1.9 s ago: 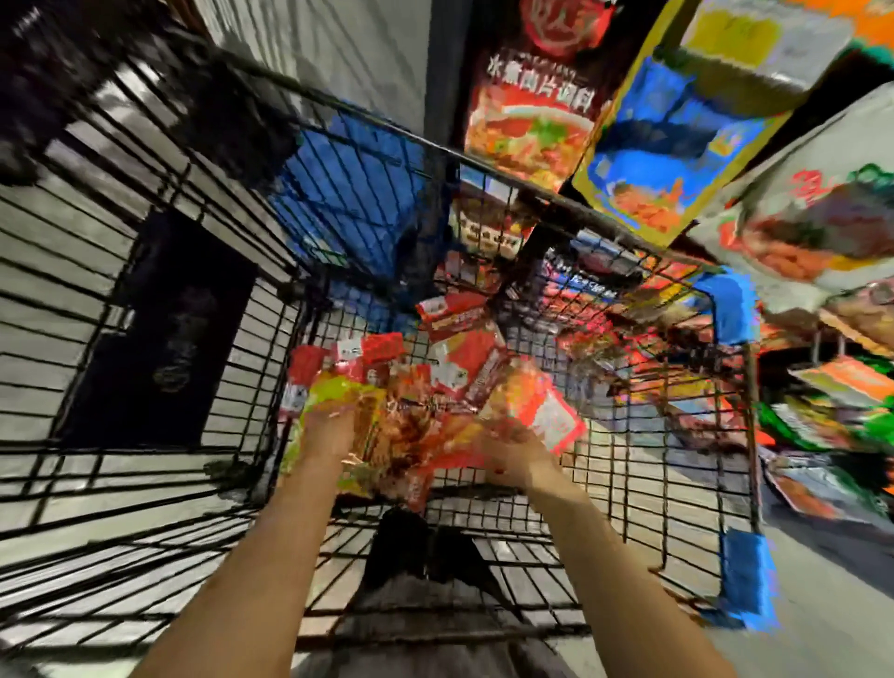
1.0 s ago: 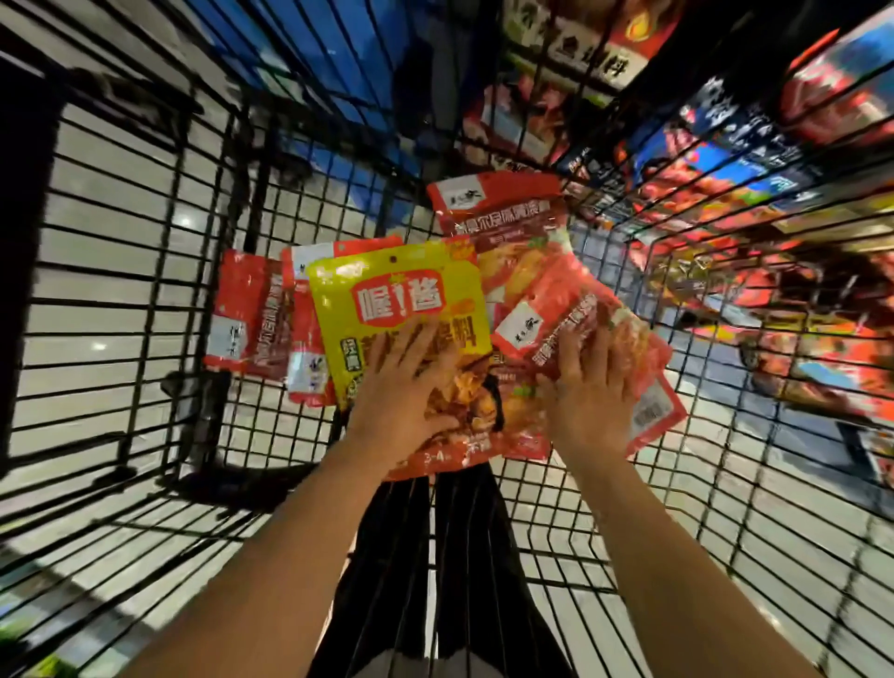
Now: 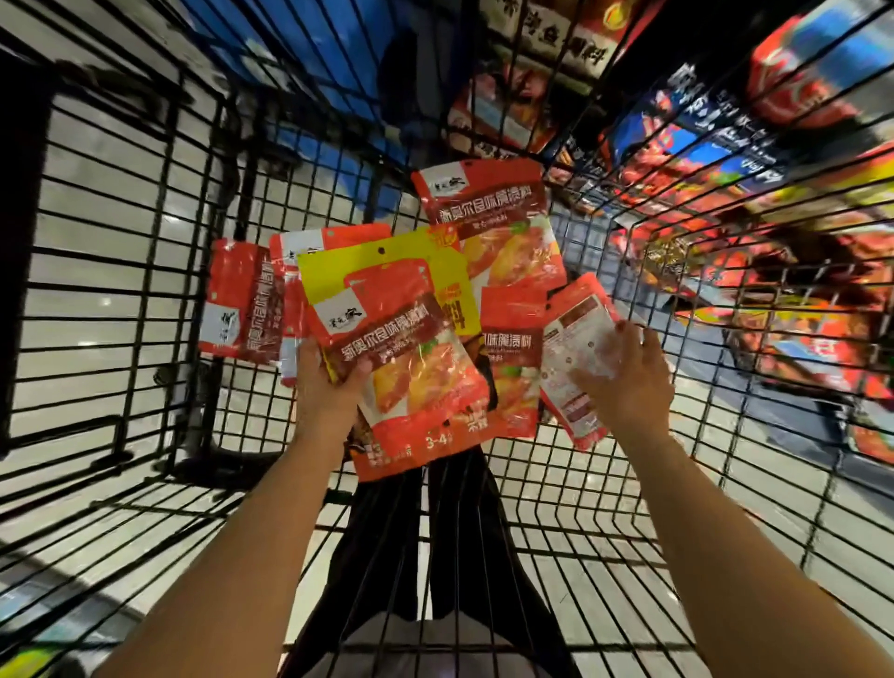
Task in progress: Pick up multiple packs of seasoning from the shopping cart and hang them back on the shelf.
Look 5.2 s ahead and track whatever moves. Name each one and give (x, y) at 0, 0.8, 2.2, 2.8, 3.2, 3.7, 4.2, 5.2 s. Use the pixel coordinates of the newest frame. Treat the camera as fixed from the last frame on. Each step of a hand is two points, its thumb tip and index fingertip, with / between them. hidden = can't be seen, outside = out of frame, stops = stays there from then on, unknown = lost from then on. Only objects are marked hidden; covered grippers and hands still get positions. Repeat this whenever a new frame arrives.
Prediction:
yellow sauce packet: (405, 328) (407, 314) (383, 321) (384, 325) (417, 327) (814, 469) hidden hidden
red marinade packet: (398, 356) (369, 347) (355, 397) (327, 350) hidden hidden hidden hidden
red marinade packet: (590, 361) (429, 339) (381, 345) hidden hidden hidden hidden hidden
red marinade packet: (492, 228) (492, 228) (538, 264) (402, 345) (414, 351) (756, 583) hidden hidden
left hand: (368, 361)/(330, 329) (365, 333)/(352, 299) (340, 340)/(304, 306) (351, 327)/(317, 309) (395, 372)/(326, 300) outside/(584, 274) unknown
right hand: (569, 374)/(620, 329) (400, 365)/(406, 335) (547, 327)/(562, 331) (451, 376)/(454, 337) (438, 371)/(464, 333) (692, 608)/(885, 486) unknown

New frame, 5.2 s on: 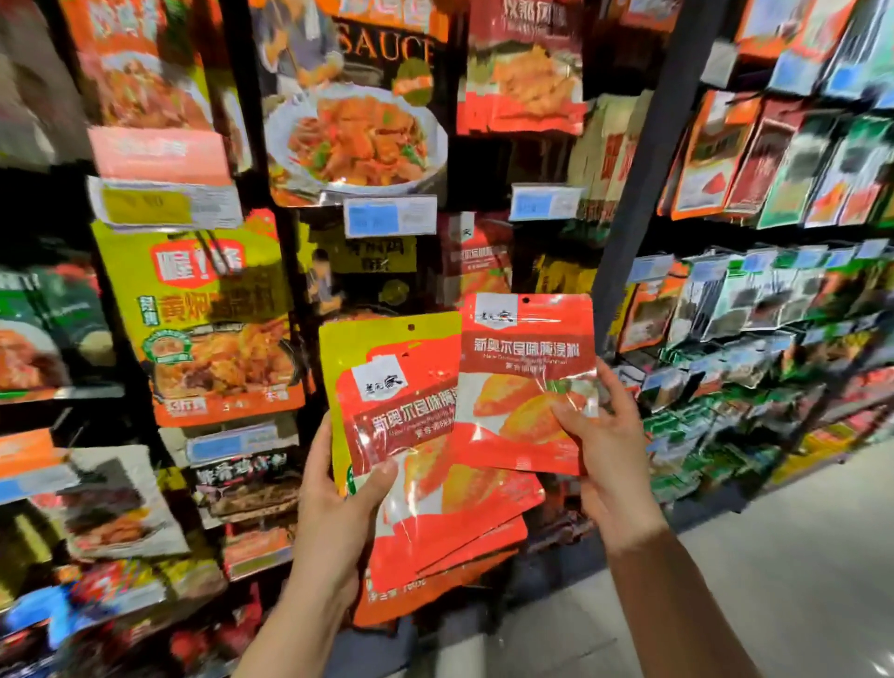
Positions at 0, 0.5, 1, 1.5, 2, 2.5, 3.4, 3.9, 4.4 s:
yellow sauce packet: (398, 426) (433, 348) (454, 350) (466, 383) (482, 386) (516, 363) (454, 365) (456, 366) (430, 382)
red marinade packet: hidden hidden hidden hidden hidden hidden (442, 411) (442, 413) (419, 427)
red marinade packet: (426, 454) (467, 349) (498, 337) (542, 365) (561, 368) (581, 358) (572, 298) (552, 287) (501, 271)
red marinade packet: (525, 382) (524, 291) (535, 286) (518, 277) (533, 265) (544, 259) (544, 259) hidden hidden
left hand: (395, 462)/(344, 403) (434, 376)/(394, 329) (461, 366)/(404, 330) (483, 407)/(420, 383) (493, 408)/(430, 385) (508, 400)/(488, 363) (460, 404)/(404, 380) (459, 401)/(412, 375) (445, 420)/(372, 407)
right hand: (553, 398)/(583, 355) (548, 308)/(564, 277) (559, 304)/(564, 269) (532, 284)/(540, 252) (540, 303)/(541, 272) (543, 375)/(560, 321) (577, 306)/(600, 275) (566, 289)/(578, 265) (523, 276)/(516, 248)

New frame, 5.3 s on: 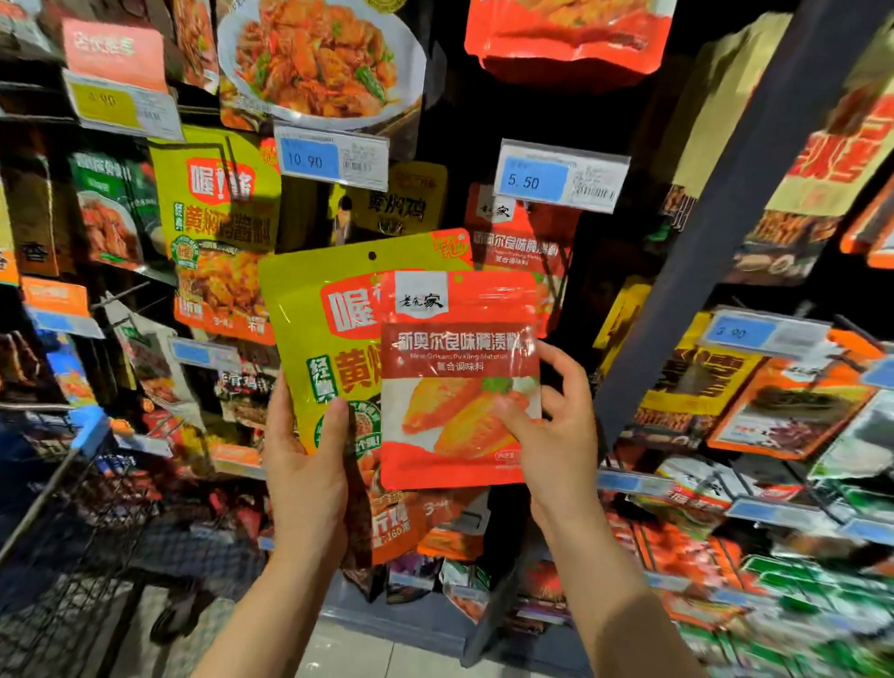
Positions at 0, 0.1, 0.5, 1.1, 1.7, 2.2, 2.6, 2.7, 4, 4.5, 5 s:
yellow sauce packet: (356, 384) (354, 387) (329, 386) (327, 386) (326, 418) (262, 417) (163, 331) (140, 305) (127, 266) (136, 268) (127, 274)
red marinade packet: (460, 380) (491, 357) (518, 303) (512, 280) (519, 269) stops
left hand: (341, 393)/(298, 353) (317, 392)/(277, 349) (269, 391)/(223, 345) (269, 388)/(233, 345) (253, 426)/(224, 386) (192, 438)/(143, 387) (101, 391)/(46, 313) (73, 359)/(37, 281) (63, 291)/(61, 223) (68, 292)/(72, 231) (66, 300)/(66, 236)
right hand: (493, 395)/(529, 343) (521, 376)/(566, 327) (553, 329)/(596, 286) (551, 295)/(577, 261) (533, 313)/(560, 283) (327, 419)/(338, 355) (229, 337)/(241, 282) (207, 322)/(212, 272) (174, 289)/(214, 251) (178, 296)/(218, 259) (167, 294)/(209, 255)

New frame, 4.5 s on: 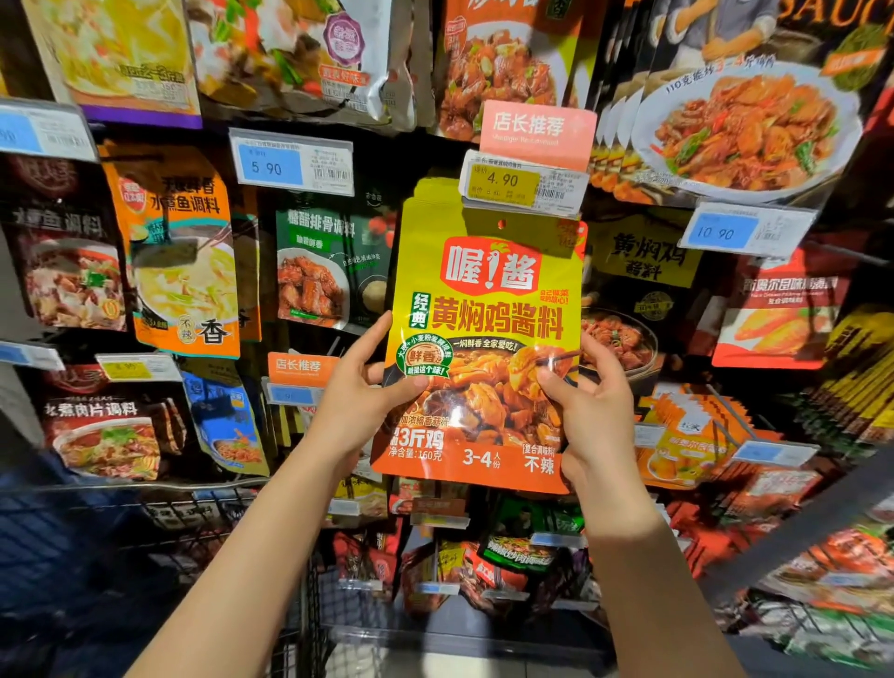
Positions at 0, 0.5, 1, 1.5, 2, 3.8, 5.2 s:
yellow sauce packet: (482, 347) (476, 354) (482, 336) (480, 296) (481, 282) hidden hidden
left hand: (424, 380)/(390, 310) (420, 389)/(389, 316) (422, 370)/(393, 304) (363, 398)/(352, 376) (358, 436)/(347, 363) outside outside
right hand: (537, 374)/(565, 331) (530, 373)/(562, 328) (540, 360)/(571, 316) (466, 363)/(479, 303) (447, 326)/(466, 260) outside outside

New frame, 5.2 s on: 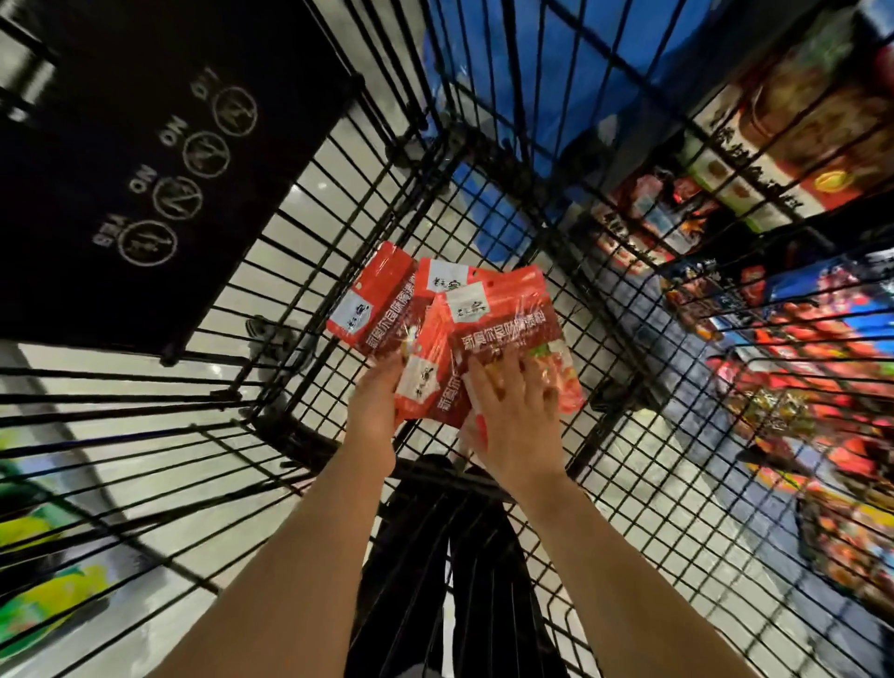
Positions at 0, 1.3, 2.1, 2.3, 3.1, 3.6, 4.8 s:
red marinade packet: (380, 305) (380, 305) (380, 305) (380, 305) (460, 315) (592, 344) (525, 382)
bunch of red marinade packets: (482, 347) (473, 342) (461, 341) (447, 350) (381, 400) (452, 360) (451, 359)
left hand: (406, 352)/(421, 356) (389, 369)/(390, 360) (404, 334)/(419, 333) (452, 356)/(410, 319) (362, 408)/(312, 373) (435, 356)/(390, 309) (512, 402)/(463, 289)
right hand: (457, 420)/(476, 350) (442, 353)/(493, 297) (412, 352)/(439, 330) (445, 415)/(434, 343) (510, 330)/(512, 300) (535, 384)/(589, 337) (545, 445)/(627, 365)

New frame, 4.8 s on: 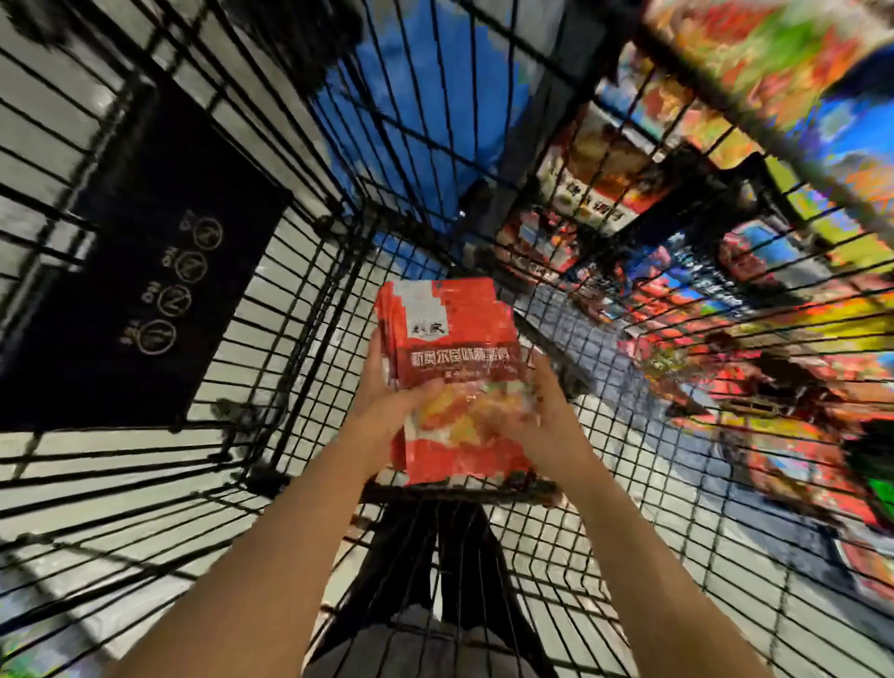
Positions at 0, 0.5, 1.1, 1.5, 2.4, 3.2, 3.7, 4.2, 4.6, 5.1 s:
red marinade packet: (458, 377) outside hidden hidden hidden hidden hidden hidden hidden hidden
bunch of red marinade packets: (398, 370) (772, 529) hidden hidden hidden hidden hidden hidden hidden hidden
left hand: (448, 390)/(396, 320) outside/(674, 429) unknown
right hand: (474, 411)/(522, 346) outside unknown

